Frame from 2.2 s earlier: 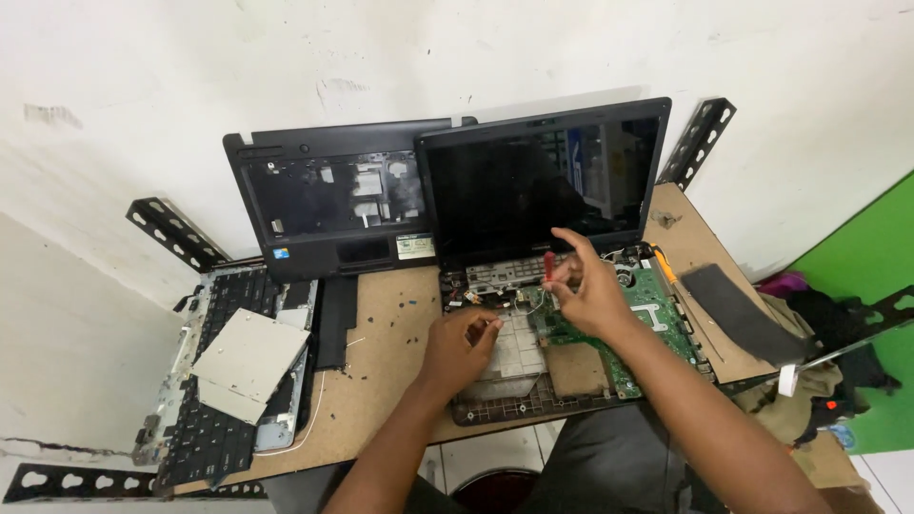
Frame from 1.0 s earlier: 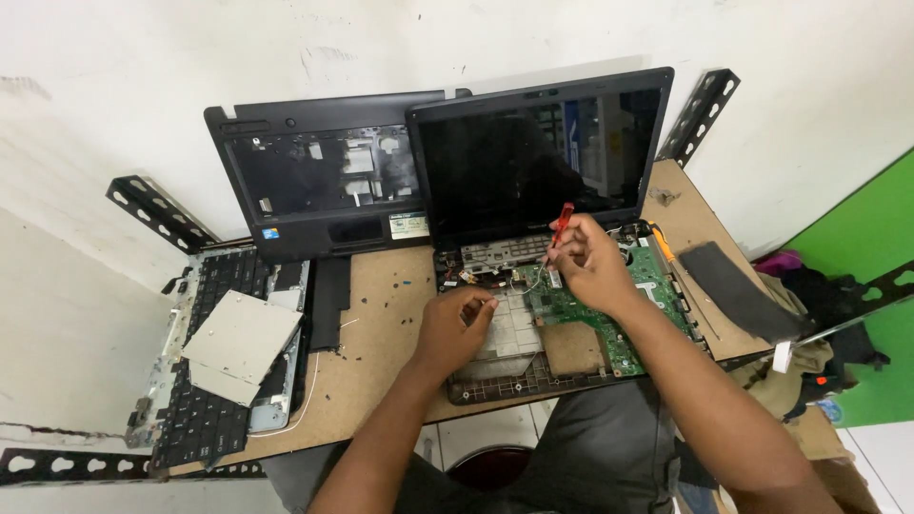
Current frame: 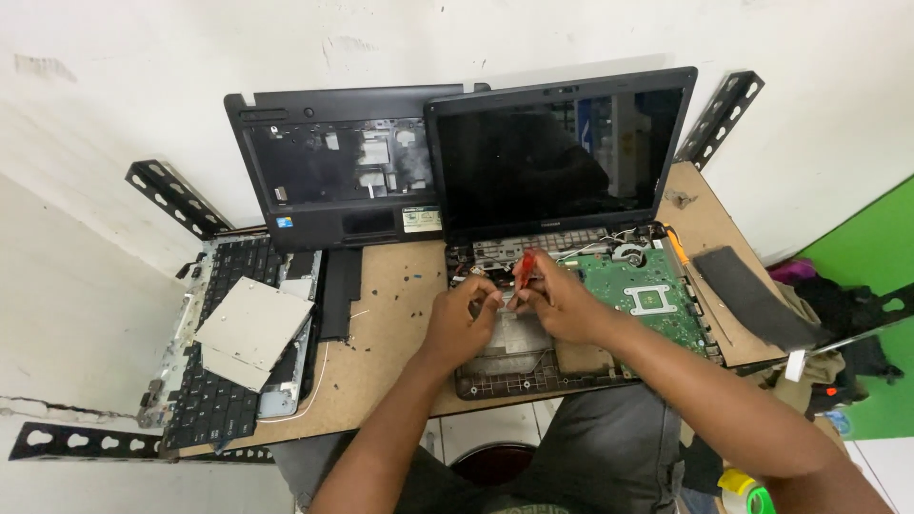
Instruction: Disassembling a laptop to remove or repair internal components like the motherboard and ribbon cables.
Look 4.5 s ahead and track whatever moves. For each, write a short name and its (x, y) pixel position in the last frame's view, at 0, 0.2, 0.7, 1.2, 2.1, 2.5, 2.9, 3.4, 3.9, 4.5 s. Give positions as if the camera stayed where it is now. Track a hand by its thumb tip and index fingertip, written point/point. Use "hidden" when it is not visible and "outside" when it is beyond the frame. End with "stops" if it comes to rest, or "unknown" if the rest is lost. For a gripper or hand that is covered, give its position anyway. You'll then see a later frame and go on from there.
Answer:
red-handled screwdriver: (524, 274) (525, 274) (551, 274) (551, 273) (547, 278) (545, 279) (540, 280) (537, 278) (543, 266) (593, 217)
left hand: (498, 293)/(500, 299) (501, 292)/(500, 297) (505, 293)/(503, 291) (506, 298)/(506, 298) (510, 313)/(501, 296) (511, 318)/(504, 302) (512, 321)/(508, 305) (516, 318)/(509, 305) (512, 303)/(507, 298) (568, 315)/(555, 289)
right hand: (518, 292)/(514, 279) (518, 291)/(516, 279) (524, 290)/(537, 274) (528, 290)/(539, 273) (530, 296)/(536, 277) (528, 299)/(533, 280) (522, 303)/(526, 283) (523, 303)/(525, 282) (530, 288)/(534, 267) (577, 233)/(588, 222)

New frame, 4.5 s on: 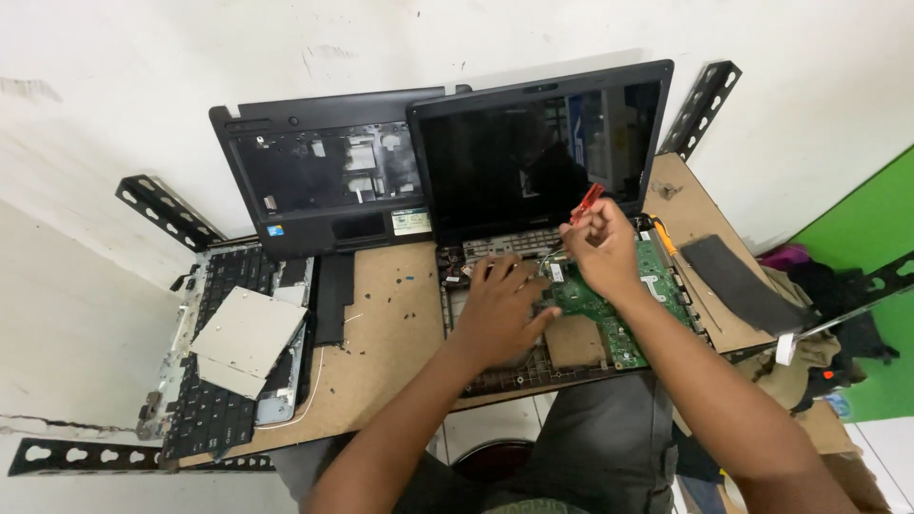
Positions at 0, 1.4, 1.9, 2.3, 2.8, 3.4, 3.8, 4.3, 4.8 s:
red-handled screwdriver: (580, 211) (551, 237) (550, 239) (551, 244) (552, 233) stops
left hand: (558, 309)/(545, 284) (558, 314)/(543, 282) (560, 311)/(544, 282) (541, 293)/(541, 282) (563, 230)/(555, 215) (560, 225)/(558, 212) (566, 227)/(561, 219) (567, 225)/(568, 215) (564, 223)/(564, 212)
right hand: (565, 227)/(575, 216) (548, 251)/(556, 242) (548, 257)/(553, 254) (547, 259)/(555, 260) (549, 259)/(555, 260) (545, 255)/(557, 258) (549, 251)/(561, 260) (551, 259)/(563, 265) (554, 260)/(564, 267)

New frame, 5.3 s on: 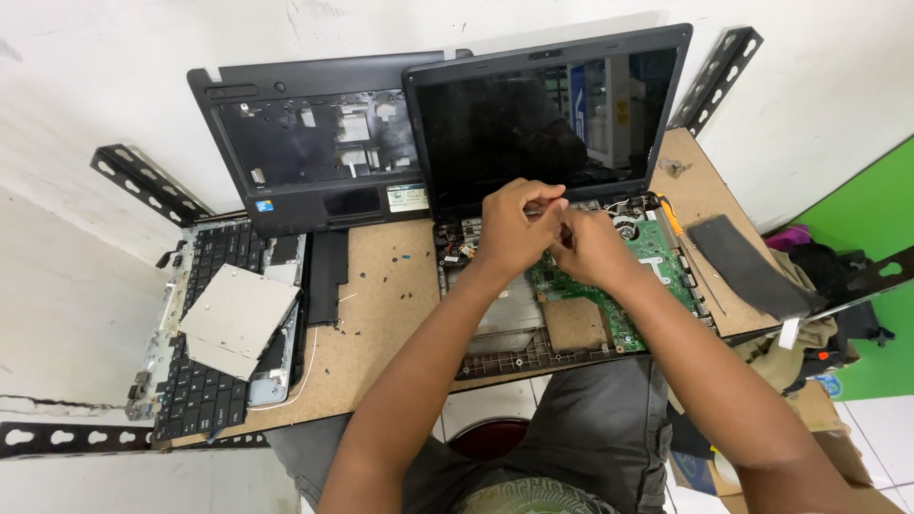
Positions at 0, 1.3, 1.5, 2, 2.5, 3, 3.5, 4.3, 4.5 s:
red-handled screwdriver: (548, 208) (552, 207) (550, 208) (550, 209) (552, 209) (552, 210) (550, 208) (564, 217) (570, 214)
left hand: (564, 198)/(561, 187) (569, 195)/(562, 187) (566, 195)/(562, 185) (568, 199)/(562, 187) (566, 200)/(568, 185) (561, 201)/(568, 186) (562, 202)/(559, 189) (581, 214)/(573, 202) (574, 212)/(586, 194)
right hand: (549, 236)/(559, 244) (551, 239)/(558, 243) (550, 237)/(557, 242) (552, 241)/(558, 244) (552, 241)/(560, 245) (547, 243)/(558, 245) (548, 244)/(556, 245) (562, 242)/(573, 254) (563, 238)/(573, 252)

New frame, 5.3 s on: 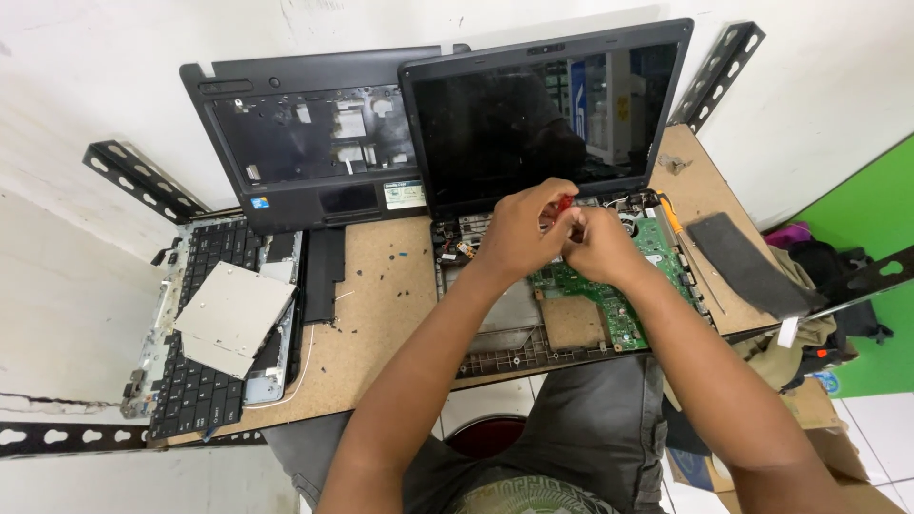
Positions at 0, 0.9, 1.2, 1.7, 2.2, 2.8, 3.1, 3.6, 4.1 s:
left hand: (575, 208)/(573, 192) (571, 209)/(564, 198) (570, 207)/(563, 198) (569, 203)/(565, 192) (566, 198)/(561, 191) (565, 205)/(562, 189) (560, 198)/(555, 189) stops

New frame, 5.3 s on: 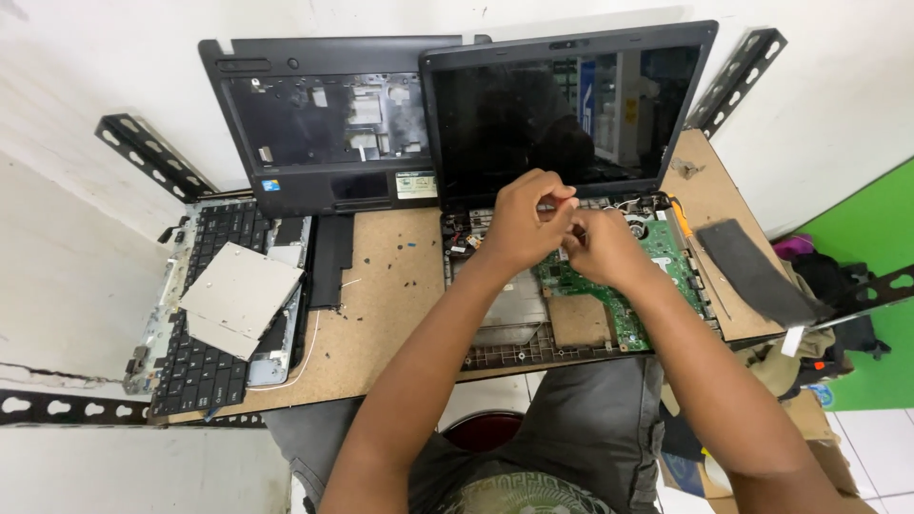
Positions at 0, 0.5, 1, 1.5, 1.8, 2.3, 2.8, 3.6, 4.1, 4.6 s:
red-handled screwdriver: (564, 201) (569, 213) (570, 212) (571, 214) (576, 211) (574, 219) hidden hidden hidden hidden
left hand: (571, 200)/(570, 193) (547, 245)/(547, 239) (553, 244)/(548, 243) (551, 247)/(551, 247) (555, 238)/(551, 248) (554, 246)/(551, 244) (548, 245)/(543, 242) (550, 247)/(549, 246) (552, 244)/(552, 246) (556, 252)/(548, 246)
right hand: (567, 240)/(569, 247) (564, 238)/(568, 241) (562, 239)/(567, 241) (562, 241)/(569, 242) (564, 232)/(572, 182) (570, 225)/(569, 217) (566, 226)/(573, 226) (578, 233)/(591, 233) (568, 230)/(596, 234) (568, 234)/(576, 224)

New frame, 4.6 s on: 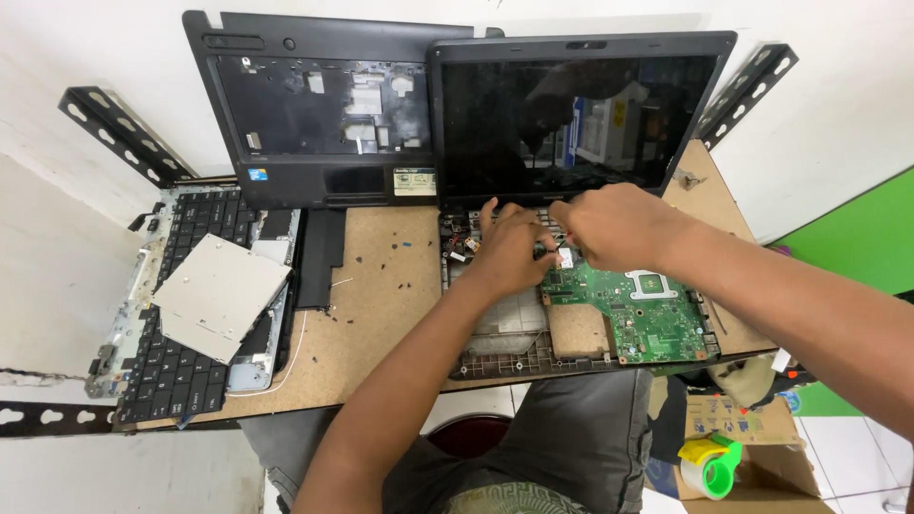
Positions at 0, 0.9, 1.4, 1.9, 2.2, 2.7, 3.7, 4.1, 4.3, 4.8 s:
right hand: (573, 241)/(581, 231) (583, 243)/(583, 237) (579, 238)/(594, 245) (577, 243)/(582, 233) (582, 242)/(582, 231) (583, 243)/(586, 242) (579, 237)/(589, 236) (580, 248)/(565, 223) (579, 250)/(569, 229) (580, 241)/(580, 233)

